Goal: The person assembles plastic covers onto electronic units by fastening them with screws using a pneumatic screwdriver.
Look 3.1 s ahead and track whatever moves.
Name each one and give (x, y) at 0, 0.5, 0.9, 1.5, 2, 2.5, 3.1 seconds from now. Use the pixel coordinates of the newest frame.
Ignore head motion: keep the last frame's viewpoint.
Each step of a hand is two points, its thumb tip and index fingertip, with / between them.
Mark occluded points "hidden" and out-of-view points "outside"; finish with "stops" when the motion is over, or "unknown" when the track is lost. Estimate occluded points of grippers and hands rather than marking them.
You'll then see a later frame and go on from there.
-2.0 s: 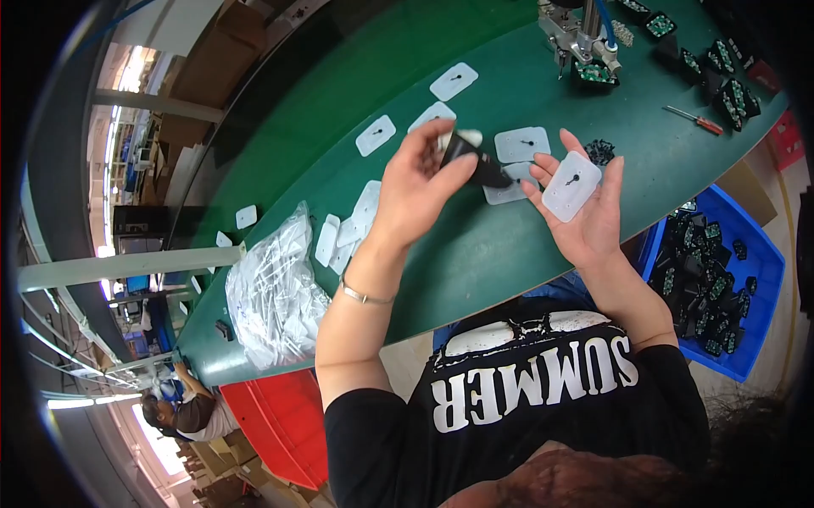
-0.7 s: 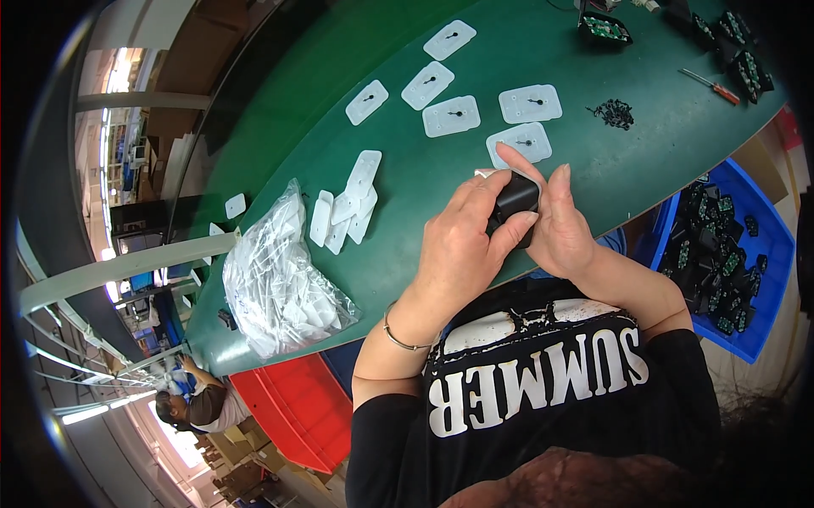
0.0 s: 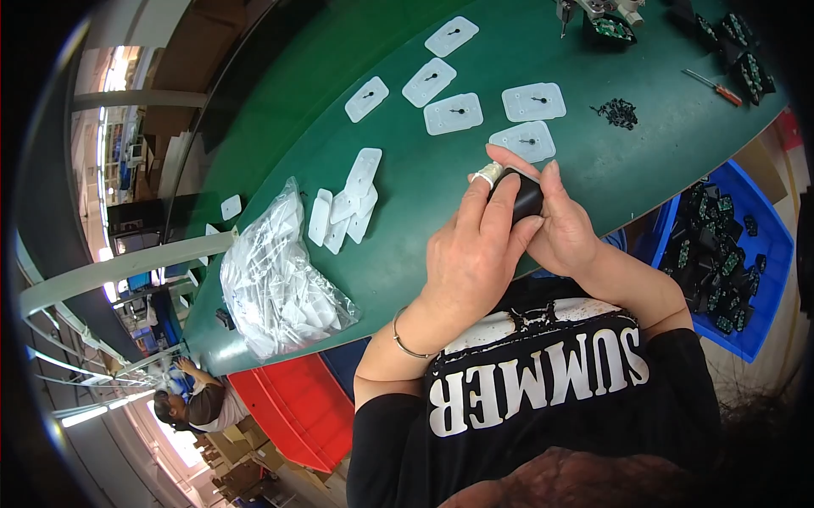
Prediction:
black electronic housing: (520, 198) (511, 198) (505, 200) (513, 203) (478, 197) (470, 196) hidden
white plastic cover: hidden hidden (532, 200) (515, 200) (501, 199) (497, 191) (502, 172)
left hand: (534, 223)/(516, 181) (530, 222)/(500, 184) (518, 221)/(495, 181) (536, 232)/(509, 185) (509, 229)/(491, 152) (505, 212)/(494, 147) (518, 186)/(509, 129)
right hand: (565, 162)/(497, 154) (561, 169)/(493, 157) (556, 160)/(488, 154) (564, 170)/(495, 158) (517, 208)/(507, 138) (517, 209)/(503, 148) (560, 195)/(548, 145)

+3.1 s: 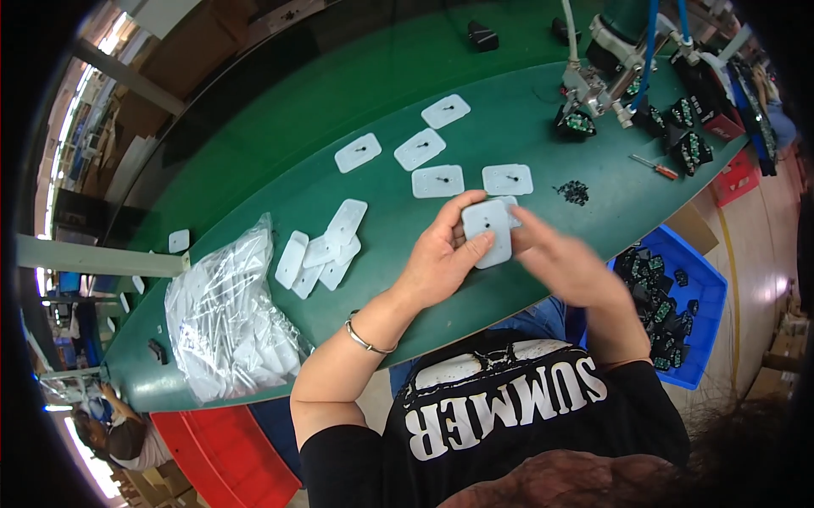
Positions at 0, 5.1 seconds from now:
white plastic cover: (487, 232) (460, 201)
left hand: (501, 244)/(496, 198) (461, 191)/(460, 171)

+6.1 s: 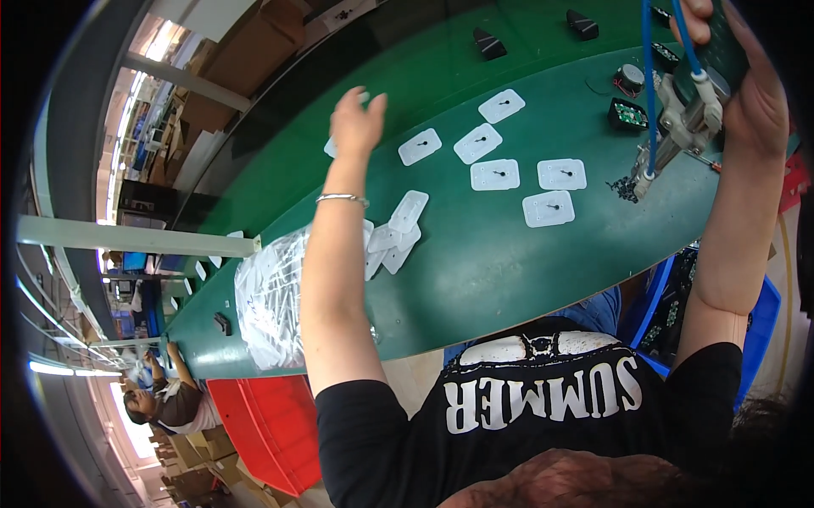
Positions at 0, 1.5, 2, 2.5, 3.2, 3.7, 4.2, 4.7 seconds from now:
black electronic housing: (488, 44) (526, 360) (533, 360) (513, 217) (537, 213) (536, 230) stops
white plastic cover: (548, 208) (548, 208) (548, 208) (548, 208) (549, 218) (549, 225) (549, 226) hidden
pneumatic screwdriver: (693, 102) hidden hidden (631, 105) stops
left hand: (386, 101)/(362, 92) (538, 323)/(551, 330) (525, 373)/(569, 321) (546, 243)/(534, 193) (558, 228)/(560, 189) (553, 250)/(554, 206) (551, 249)/(556, 207) (553, 247)/(560, 202)

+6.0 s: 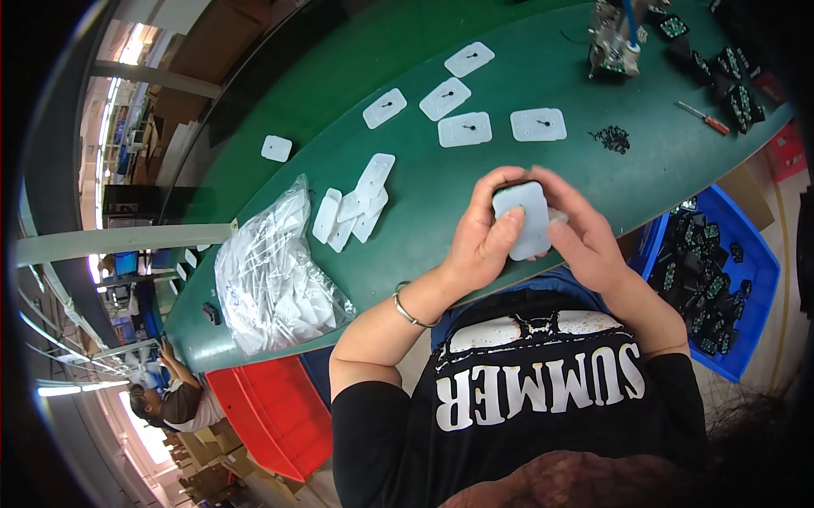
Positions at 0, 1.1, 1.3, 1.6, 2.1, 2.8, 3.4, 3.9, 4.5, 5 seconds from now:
black electronic housing: (505, 190) (501, 183) (508, 184) (496, 184) (492, 189) (492, 184) (494, 180) (488, 177) (478, 183) (503, 170)
white plastic cover: (523, 220) (527, 188) (532, 189) (517, 184) (508, 181) (511, 180) (513, 179) (516, 184) (507, 191) (517, 193)
left hand: (526, 213)/(525, 173) (509, 196)/(507, 155) (528, 201)/(510, 148) (525, 198)/(498, 161) (517, 199)/(489, 165) (510, 192)/(488, 163) (523, 212)/(493, 159) (511, 198)/(506, 154) (509, 199)/(501, 157) (517, 207)/(509, 160)
right hand: (557, 224)/(543, 173) (548, 178)/(534, 147) (544, 173)/(520, 151) (539, 167)/(494, 157) (530, 170)/(488, 160) (515, 194)/(499, 160) (537, 212)/(526, 149) (532, 187)/(530, 145) (527, 201)/(531, 150) (521, 205)/(515, 173)

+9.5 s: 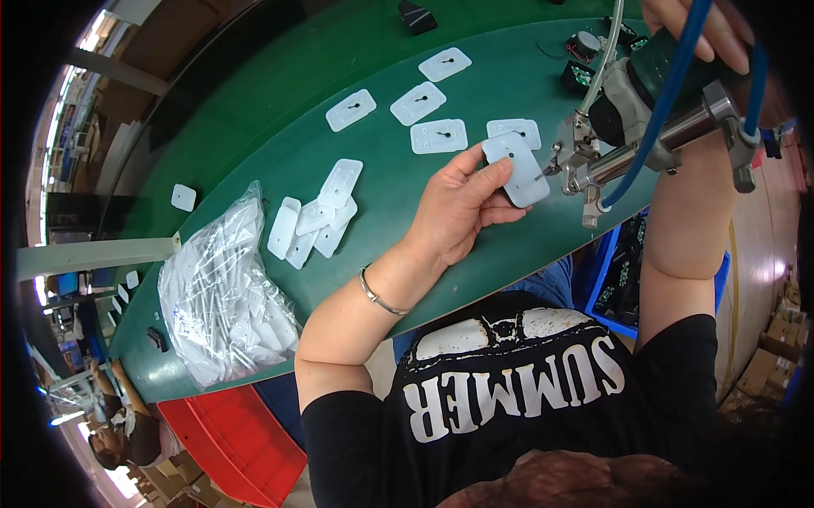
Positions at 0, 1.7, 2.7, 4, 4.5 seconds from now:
white plastic cover: (515, 168) (486, 151) (278, 86) (273, 94) (273, 94)
black electronic housing: (416, 17) (416, 17) (416, 17) (374, 15) (503, 91)
white plastic cover: (515, 131) (515, 131) (515, 131) (507, 134) (517, 158)
pneumatic screwdriver: (649, 114) (698, 139) (618, 7) stops
left hand: (512, 162)/(522, 150) (490, 136)/(489, 121) (281, 90)/(269, 86) (380, 33)/(354, 19) (382, 100)/(428, 81)

